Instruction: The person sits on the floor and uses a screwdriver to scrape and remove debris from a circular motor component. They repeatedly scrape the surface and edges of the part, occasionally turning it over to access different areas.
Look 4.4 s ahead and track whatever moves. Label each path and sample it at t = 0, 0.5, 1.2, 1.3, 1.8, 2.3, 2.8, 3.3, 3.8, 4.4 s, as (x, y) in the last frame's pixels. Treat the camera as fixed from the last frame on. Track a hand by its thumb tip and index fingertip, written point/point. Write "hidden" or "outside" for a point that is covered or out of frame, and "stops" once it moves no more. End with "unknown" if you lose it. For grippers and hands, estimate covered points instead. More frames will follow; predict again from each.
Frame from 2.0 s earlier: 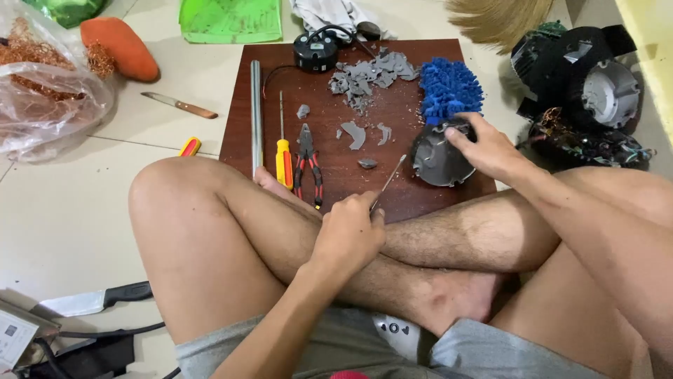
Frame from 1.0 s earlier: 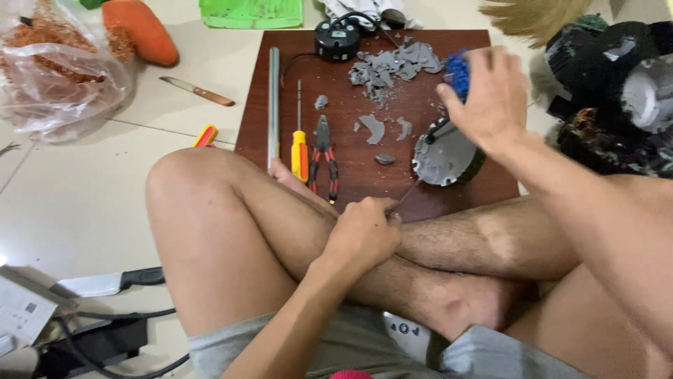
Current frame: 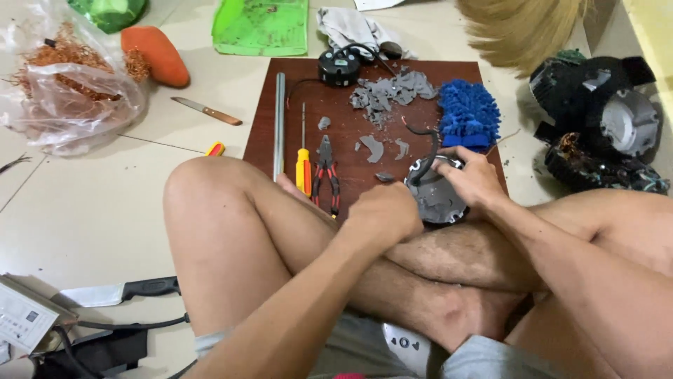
round black and gray motor component with cable: (437, 191) (455, 180) (453, 192) (453, 194) (460, 187) (464, 180) (466, 182) (457, 193) stops
blue-handled screwdriver: (405, 200) (437, 227) (409, 232) (422, 230) hidden hidden hidden (418, 235) (413, 240) (420, 240)
left hand: (411, 216)/(396, 209) (437, 229)/(443, 233) (419, 250)/(417, 247) (435, 242)/(418, 246) (433, 225)/(428, 225) (448, 222)/(448, 219) (441, 216)/(440, 214) (426, 251)/(436, 241) (421, 246)/(424, 236) (417, 249)/(416, 237)
right hand: (433, 161)/(438, 149) (457, 152)/(464, 146) (452, 164)/(471, 161) (440, 162)/(454, 161) (469, 156)/(473, 149) (485, 155)/(494, 149) (489, 156)/(495, 154) (459, 167)/(456, 159) (464, 161)/(463, 156) (459, 161)/(459, 159)

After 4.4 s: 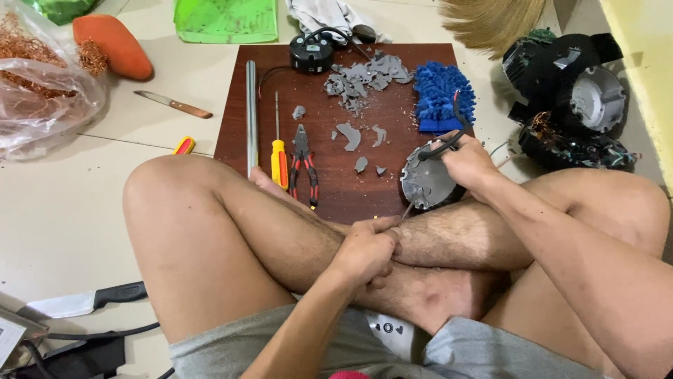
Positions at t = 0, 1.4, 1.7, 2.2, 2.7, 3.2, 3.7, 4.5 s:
blue-handled screwdriver: (397, 226) (400, 216) (397, 214) (396, 209) (395, 206) (400, 207) (404, 209) (390, 214)
left hand: (394, 235)/(394, 224) (412, 229)/(419, 218) (403, 237)/(407, 227) (429, 213)/(436, 220) (399, 222)/(395, 207) (386, 218)/(394, 214) (403, 236)/(404, 231) (382, 224)/(379, 222)
right hand: (433, 144)/(434, 142) (441, 141)/(439, 141) (442, 142)/(440, 142) (445, 141)/(446, 140) (440, 139)/(442, 133) (412, 143)/(412, 143) (427, 133)/(431, 130) (421, 155)/(430, 141)

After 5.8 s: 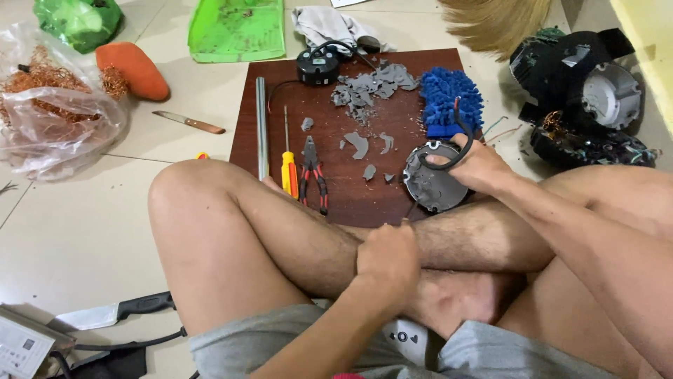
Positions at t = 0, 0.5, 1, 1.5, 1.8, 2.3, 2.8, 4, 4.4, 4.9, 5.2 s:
round black and gray motor component with cable: (436, 177) (443, 174) (443, 176) (437, 179) (439, 178) (445, 176) (443, 175) (444, 170) (449, 176) stops
blue-handled screwdriver: (405, 219) (410, 218) (413, 219) (410, 227) (413, 220) (448, 211) (410, 221) (400, 198) (397, 216) stops
left hand: (403, 253)/(401, 244) (406, 242)/(406, 235) (417, 226)/(411, 224) (409, 242)/(414, 231) (419, 230)/(418, 226) (473, 227)/(471, 224) (401, 245)/(405, 239) (405, 205)/(409, 198) (407, 232)/(411, 221) (402, 234)/(410, 227) (422, 231)/(423, 230)
right hand: (427, 158)/(444, 150) (433, 157)/(452, 150) (432, 155)/(452, 149) (422, 160)/(442, 157) (423, 162)/(443, 157) (433, 153)/(454, 146) (435, 152)/(454, 149) (440, 147)/(457, 147) (439, 150)/(461, 145) (440, 155)/(464, 145) (432, 156)/(460, 144)

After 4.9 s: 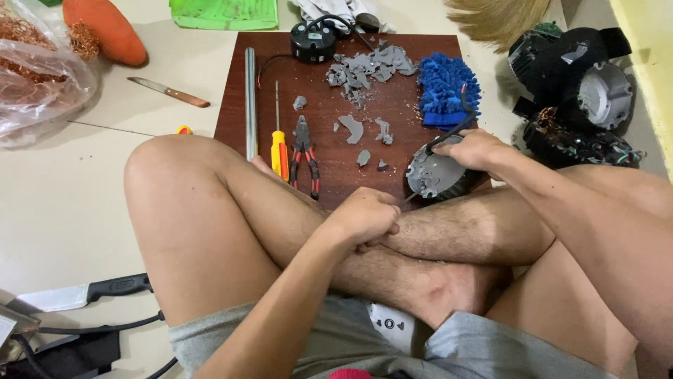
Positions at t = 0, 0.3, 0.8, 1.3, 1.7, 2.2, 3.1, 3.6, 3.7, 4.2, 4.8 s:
round black and gray motor component with cable: (442, 168) (444, 169) (442, 170) (432, 147) (435, 152) (437, 139) (436, 164) (433, 170) (432, 166) (412, 169) (404, 169)
blue-handled screwdriver: (395, 208) (392, 205) (385, 199) (379, 194) (388, 198) (379, 190) (375, 198) (377, 195) (377, 196) (367, 196) (380, 195)
left hand: (397, 222)/(404, 215) (417, 220)/(417, 219) (437, 207)/(433, 205) (378, 207)/(378, 200) (386, 204)/(390, 199) (381, 195)/(388, 186) (379, 200)/(385, 188) (381, 200)/(387, 187) (382, 199)/(388, 186) (367, 210)/(372, 203) (356, 195)/(356, 201)
right hand: (435, 143)/(459, 135) (428, 144)/(455, 134) (441, 145)/(466, 144) (432, 131)/(458, 117) (448, 125)/(444, 111) (427, 150)/(458, 151) (425, 119)/(434, 131) (436, 120)/(481, 131) (425, 151)/(462, 141) (412, 149)/(408, 138) (391, 130)/(395, 132)

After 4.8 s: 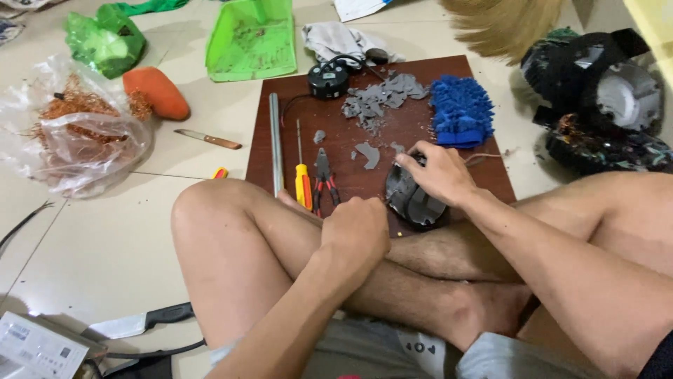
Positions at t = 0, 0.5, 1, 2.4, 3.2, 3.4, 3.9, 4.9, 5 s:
round black and gray motor component with cable: (416, 193) (442, 191) (445, 188) (446, 189) (450, 187) (455, 184) (457, 180) (455, 188) (455, 188)
blue-handled screwdriver: (394, 220) (404, 218) (445, 228) hidden hidden (405, 218) (432, 206) (403, 201) (405, 200)
left hand: (371, 221)/(372, 227) (399, 252)/(400, 234) (455, 223)/(443, 211) (386, 228)/(390, 229) (397, 229)/(398, 226) (411, 227)/(413, 224) (443, 216)/(446, 211) (400, 207)/(409, 202) (406, 213)/(408, 208)
right hand: (399, 157)/(406, 158) (420, 158)/(429, 158) (433, 150)/(441, 150) (426, 155)/(435, 153) (428, 155)/(436, 152) (434, 148)/(445, 147) (449, 141)/(460, 141) (439, 151)/(450, 151) (439, 152)/(450, 150)

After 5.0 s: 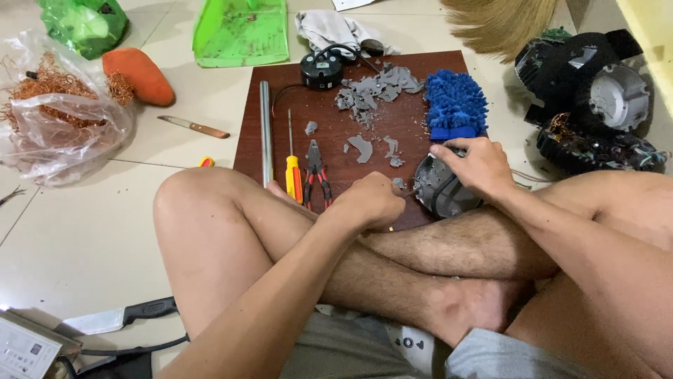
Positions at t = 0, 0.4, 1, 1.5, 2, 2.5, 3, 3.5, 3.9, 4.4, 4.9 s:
round black and gray motor component with cable: (449, 183) (454, 181) (452, 178) (454, 180) (455, 179) (461, 181) (452, 179) (462, 177) stops
blue-handled screwdriver: (400, 194) (405, 194) (413, 195) (420, 196) (415, 196) (409, 196) (430, 201) (416, 209) (421, 214) (402, 231) (398, 224)
left hand: (400, 207)/(403, 202) (421, 189)/(412, 188) (438, 216)/(435, 217) (410, 206)/(416, 195) (435, 217)/(432, 211) (409, 204)/(414, 200) (436, 217)/(437, 212) (423, 207)/(418, 197) (424, 216)/(423, 206) (399, 215)/(411, 209) (397, 207)/(407, 201)
right hand: (435, 146)/(445, 145) (430, 144)/(439, 145) (441, 139)/(454, 140) (445, 138)/(455, 140) (448, 138)/(461, 141) (446, 143)/(460, 143) (448, 140)/(460, 140) (452, 138)/(461, 136) (453, 139)/(465, 133) (440, 186)/(439, 177) (429, 177)/(442, 179)

